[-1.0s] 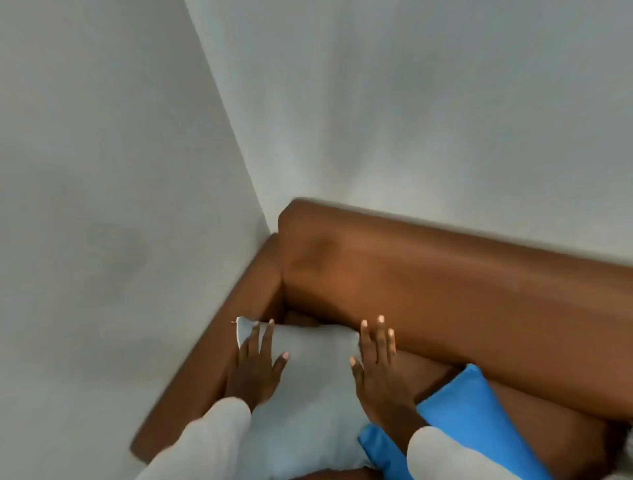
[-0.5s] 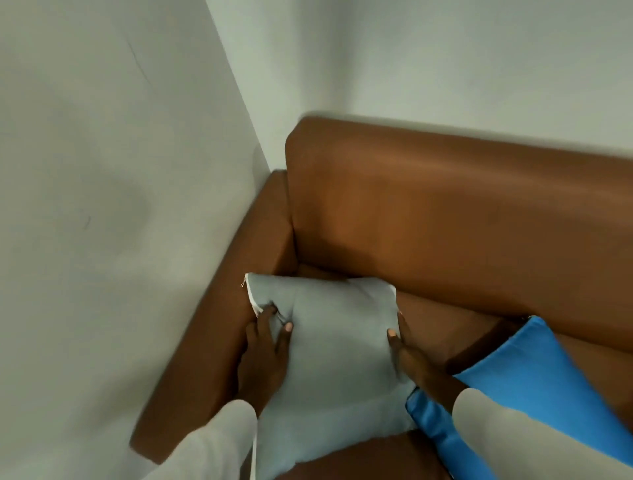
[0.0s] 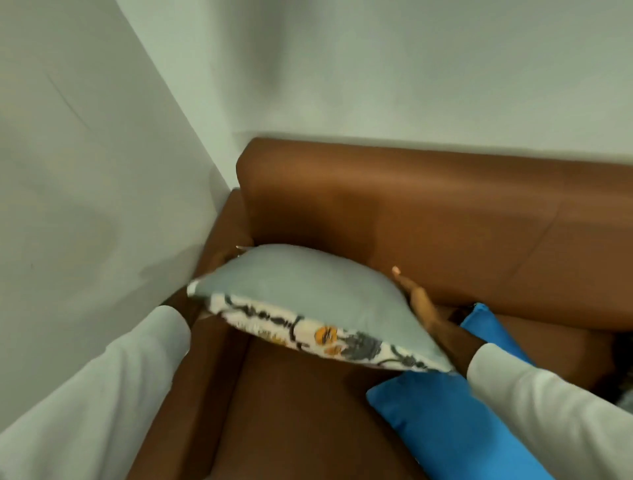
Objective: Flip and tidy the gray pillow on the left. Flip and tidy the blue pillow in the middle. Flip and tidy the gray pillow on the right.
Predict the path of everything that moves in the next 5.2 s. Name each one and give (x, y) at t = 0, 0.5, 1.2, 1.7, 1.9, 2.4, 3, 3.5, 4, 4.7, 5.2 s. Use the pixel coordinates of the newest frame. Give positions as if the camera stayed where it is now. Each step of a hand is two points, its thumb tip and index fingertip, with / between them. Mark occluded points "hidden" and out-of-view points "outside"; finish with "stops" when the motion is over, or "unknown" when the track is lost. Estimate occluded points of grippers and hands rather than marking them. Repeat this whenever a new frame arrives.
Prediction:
gray and cream floral pillow: (316, 309) (340, 303) stops
blue pillow with fan pattern: (460, 411) (460, 411) (460, 411) (460, 411) (511, 442) (519, 396) (514, 327) (520, 330) (531, 327) stops
left hand: (244, 259)/(253, 265) (280, 284)/(267, 290) (382, 301)/(390, 278) (476, 358)/(447, 320) (501, 373)/(476, 334) (453, 352)/(445, 362) (457, 315)/(442, 325) (486, 323)/(464, 288) outside (628, 387)/(610, 381) outside
right hand: (379, 291)/(362, 298) (420, 289)/(423, 287) (455, 346)/(469, 322) (548, 454)/(561, 423) (575, 464)/(578, 433) outside/(598, 362) (607, 319)/(608, 303) (584, 353)/(598, 326) outside outside outside

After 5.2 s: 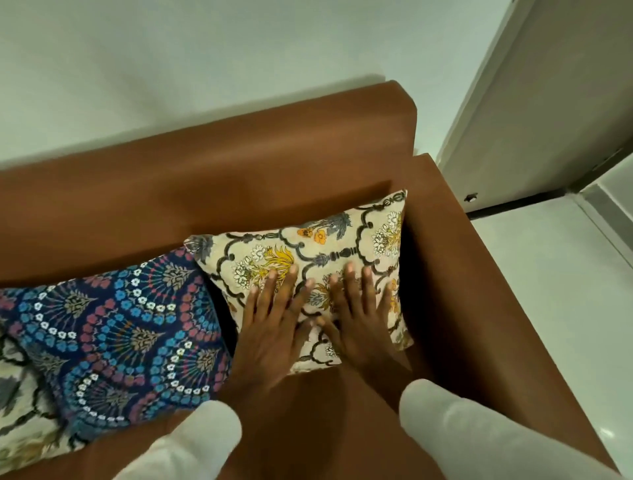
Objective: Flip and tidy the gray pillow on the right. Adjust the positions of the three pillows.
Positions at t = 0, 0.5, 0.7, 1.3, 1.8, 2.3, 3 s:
gray and cream floral pillow: (22, 411) (22, 411) (22, 411) (22, 411) (22, 411) outside outside
blue pillow with fan pattern: (119, 341) (119, 341) (119, 341) (119, 343) (98, 324) (66, 329) (66, 329)
gray and cream floral pillow: (312, 287) (334, 288) (334, 275) (355, 278) (355, 278) (355, 278) hidden
left hand: (310, 321)/(303, 278) (257, 247)/(237, 269) (258, 260)/(246, 282) (89, 304)/(70, 285) (30, 319)/(30, 319) outside outside
right hand: (320, 315)/(339, 270) (381, 247)/(387, 241) (385, 215)/(390, 211) (168, 370)/(213, 342) (166, 290)/(202, 292) outside/(17, 400) outside

